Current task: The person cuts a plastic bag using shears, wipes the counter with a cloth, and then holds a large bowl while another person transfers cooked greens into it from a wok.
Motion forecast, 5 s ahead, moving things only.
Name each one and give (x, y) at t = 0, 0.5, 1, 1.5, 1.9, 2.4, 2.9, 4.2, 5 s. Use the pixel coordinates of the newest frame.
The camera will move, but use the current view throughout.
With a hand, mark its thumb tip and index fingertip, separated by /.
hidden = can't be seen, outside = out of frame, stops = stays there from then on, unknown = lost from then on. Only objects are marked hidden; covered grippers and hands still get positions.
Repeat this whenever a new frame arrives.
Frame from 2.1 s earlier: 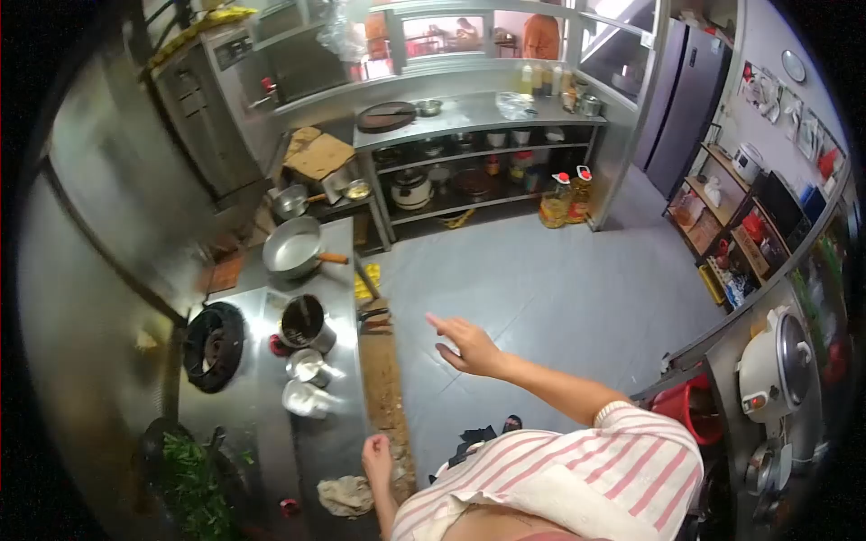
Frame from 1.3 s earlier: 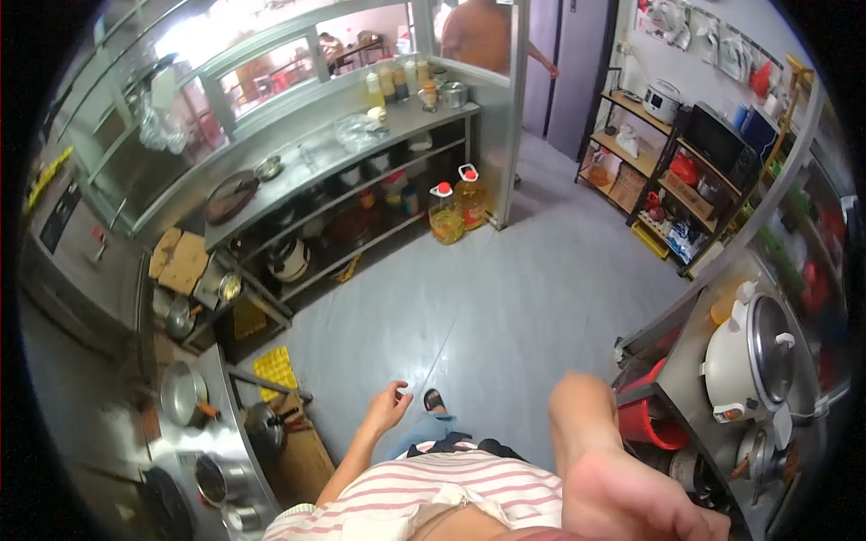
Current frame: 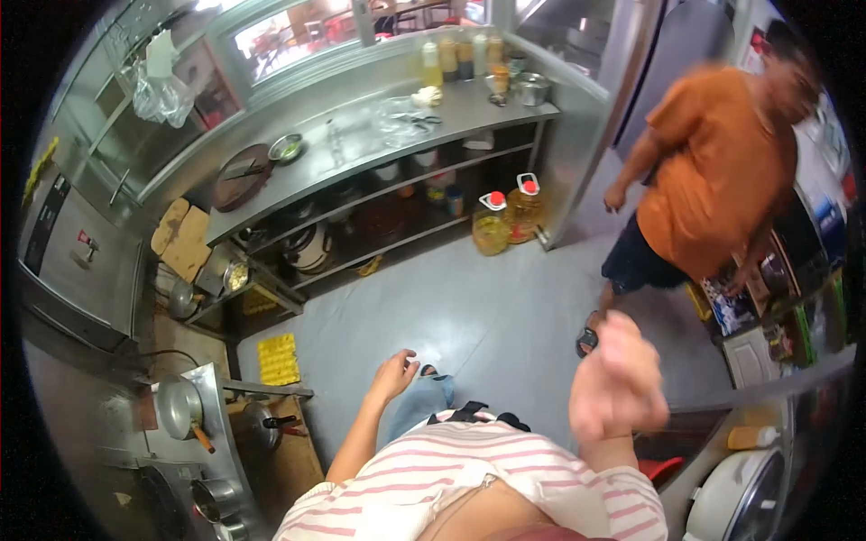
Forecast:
black-handled kitchen shears: (418, 120) (418, 120) (418, 120) (418, 120) (421, 122) (420, 127) (438, 111) (436, 69) (409, 76)
left hand: (417, 365)/(413, 357) (375, 248)/(372, 246) (409, 172)/(403, 172) (391, 120)/(385, 120) (413, 111)/(396, 101) (413, 115)/(397, 102) (404, 116)/(386, 102) (379, 117)/(370, 113) (409, 67)/(412, 73)
right hand: (570, 394)/(610, 352) (470, 214)/(472, 193) (483, 155)/(482, 148) (429, 120)/(430, 114) (424, 126)/(428, 118) (427, 128)/(428, 125) (444, 109)/(441, 113) (459, 68)/(446, 77) (425, 85)/(425, 75)

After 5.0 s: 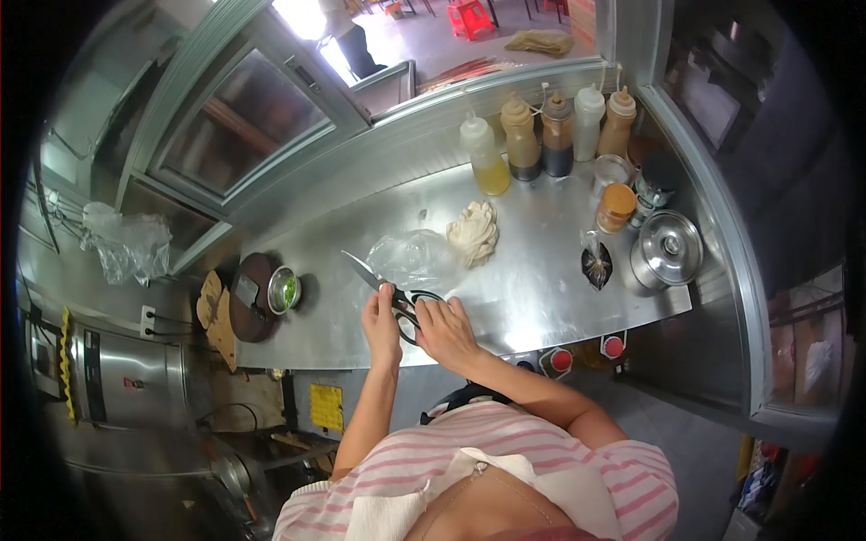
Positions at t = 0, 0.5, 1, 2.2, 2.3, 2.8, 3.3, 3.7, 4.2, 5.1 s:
black-handled kitchen shears: (394, 295) (337, 356) (332, 424) hidden hidden hidden hidden hidden hidden hidden
clear plastic bag: (413, 261) (413, 261) (413, 261) (413, 261) (410, 271) (370, 326) (309, 402) (312, 418) (302, 390) (307, 397)
cream wiping cloth: (474, 233) (474, 233) (474, 233) (474, 233) (474, 233) (467, 234) (332, 307) (412, 204) (363, 274) (570, 199)
left hand: (387, 286)/(398, 293) (322, 356)/(332, 355) (317, 418)/(326, 422) (294, 368)/(294, 368) (306, 385)/(307, 386) (349, 350)/(347, 337) (310, 412)/(309, 409) (308, 425)/(307, 422) (299, 402)/(297, 397) (304, 405)/(300, 401)
right hand: (422, 329)/(421, 304) (388, 322)/(383, 306) (341, 345)/(340, 337) (401, 276)/(415, 245) (385, 276)/(403, 247) (444, 238)/(462, 210) (340, 327)/(335, 315) (394, 216)/(395, 197) (356, 291)/(347, 275) (546, 194)/(565, 183)

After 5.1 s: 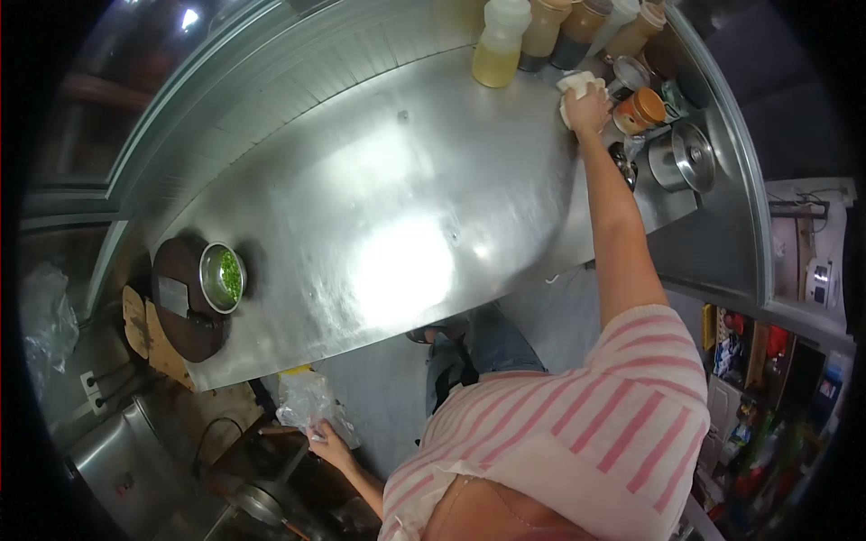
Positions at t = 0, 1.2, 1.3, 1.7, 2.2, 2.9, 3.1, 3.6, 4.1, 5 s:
clear plastic bag: (313, 403) (327, 406) (327, 401) (333, 386) (353, 430) (365, 464) (393, 490) (410, 484) (447, 500) outside
cream wiping cloth: (578, 95) (558, 91) (540, 98) (449, 141) (428, 100) (313, 419) (345, 281) (246, 384) (362, 475) (356, 495)
left hand: (321, 421)/(311, 416) (343, 424)/(333, 421) (342, 422)/(333, 419) (345, 410)/(336, 405) (364, 447)/(355, 444) (371, 492)/(363, 489) (391, 516)/(385, 517) (400, 513)/(393, 514) (430, 533)/(430, 535) outside
right hand: (564, 90)/(583, 79) (557, 90)/(560, 67) (540, 101)/(540, 80) (449, 141)/(438, 114) (424, 106)/(423, 80) (310, 417)/(295, 408) (333, 285)/(332, 263) (247, 398)/(233, 392) (350, 485)/(349, 483) (350, 506)/(354, 504)

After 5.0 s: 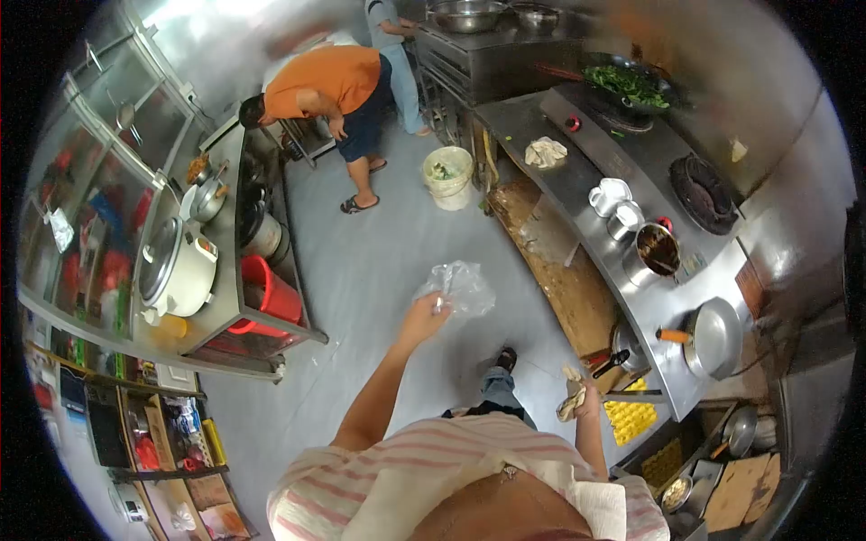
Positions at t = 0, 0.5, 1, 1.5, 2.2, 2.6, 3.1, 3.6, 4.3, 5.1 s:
clear plastic bag: (457, 289) (446, 209) (451, 172) stops
cream wiping cloth: (572, 394) (547, 253) (511, 208) (516, 119) (523, 115) (518, 110) (501, 90) (576, 97) (538, 88) (542, 127)
left hand: (448, 306)/(445, 295) (442, 189)/(437, 186) (451, 145)/(441, 141) (513, 145)/(518, 138) (477, 108)/(481, 105) (444, 117)/(447, 117) (430, 117)/(430, 120) (417, 139)/(418, 144) (408, 127)/(409, 133) (447, 119)/(446, 126)
right hand: (582, 380)/(577, 375) (555, 239)/(549, 238) (520, 200)/(516, 204) (521, 116)/(527, 118) (526, 109)/(533, 112) (520, 104)/(531, 106) (496, 94)/(503, 85) (576, 91)/(586, 86) (531, 86)/(538, 83) (538, 130)/(546, 121)

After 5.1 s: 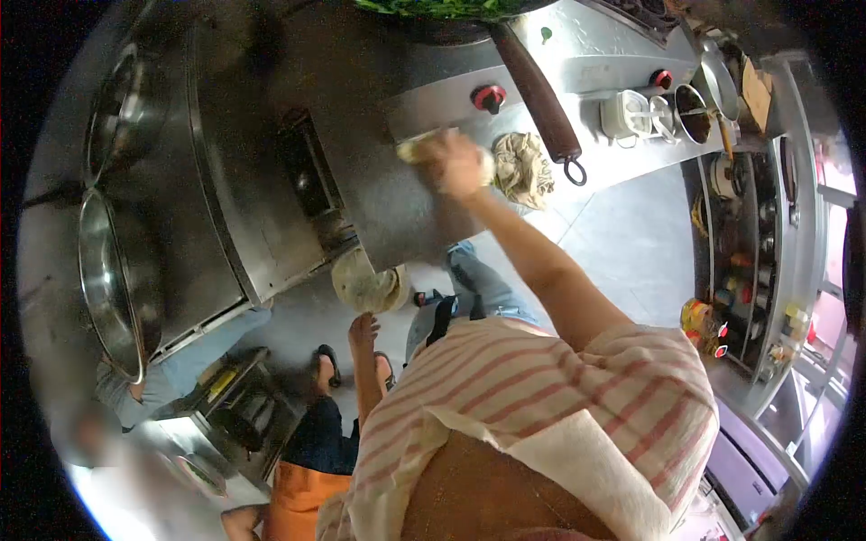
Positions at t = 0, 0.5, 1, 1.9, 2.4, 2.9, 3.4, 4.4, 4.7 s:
cream wiping cloth: (440, 154) (435, 197) (449, 228) (615, 382) (650, 350) (632, 392) (653, 393) (721, 343) (727, 351)
left hand: (363, 314)/(371, 313) (398, 266)/(399, 261) (422, 305)/(419, 298) (599, 285)/(598, 280) (625, 250)/(622, 245) (660, 287)/(658, 283) (685, 303)/(681, 298) (692, 245)/(689, 246) (727, 274)/(723, 272)
right hand: (441, 163)/(429, 143) (432, 201)/(422, 192) (442, 241)/(430, 223) (625, 383)/(625, 379) (657, 349)/(656, 345) (638, 398)/(636, 395) (658, 396)/(656, 394) (727, 345)/(724, 342) (732, 353)/(730, 351)

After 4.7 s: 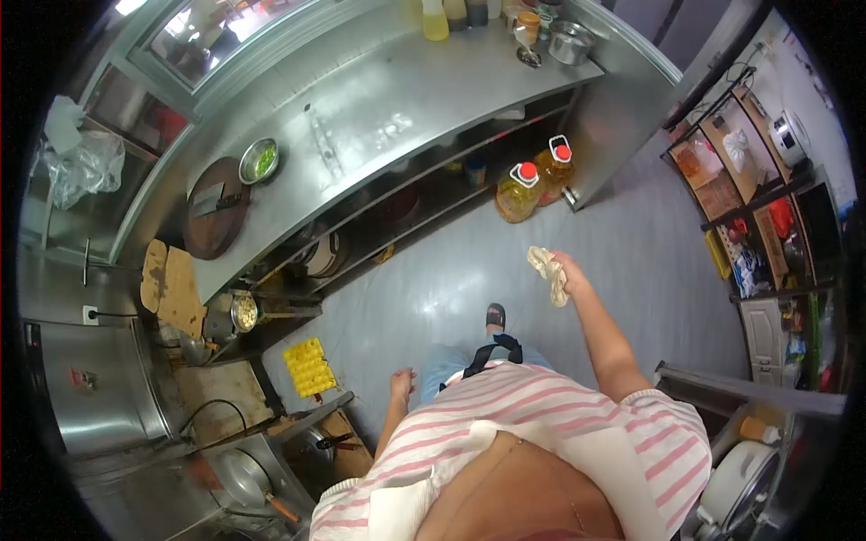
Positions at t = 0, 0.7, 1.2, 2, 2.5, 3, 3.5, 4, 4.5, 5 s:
cream wiping cloth: (548, 273) (520, 111) (421, 71) (474, 49) (495, 42) (482, 56) hidden hidden hidden hidden
left hand: (409, 367)/(411, 369) (370, 326)/(373, 327) (402, 248)/(406, 253) (410, 214)/(411, 222) (421, 236)/(423, 245) (426, 261)/(429, 266) (493, 360)/(498, 363) unknown
right hand: (552, 256)/(547, 253) (521, 106)/(522, 101) (409, 73)/(406, 70) (457, 44)/(456, 40) (488, 45)/(488, 36) (472, 56)/(468, 47) (321, 254)/(297, 246) (326, 430)/(306, 434) outside outside

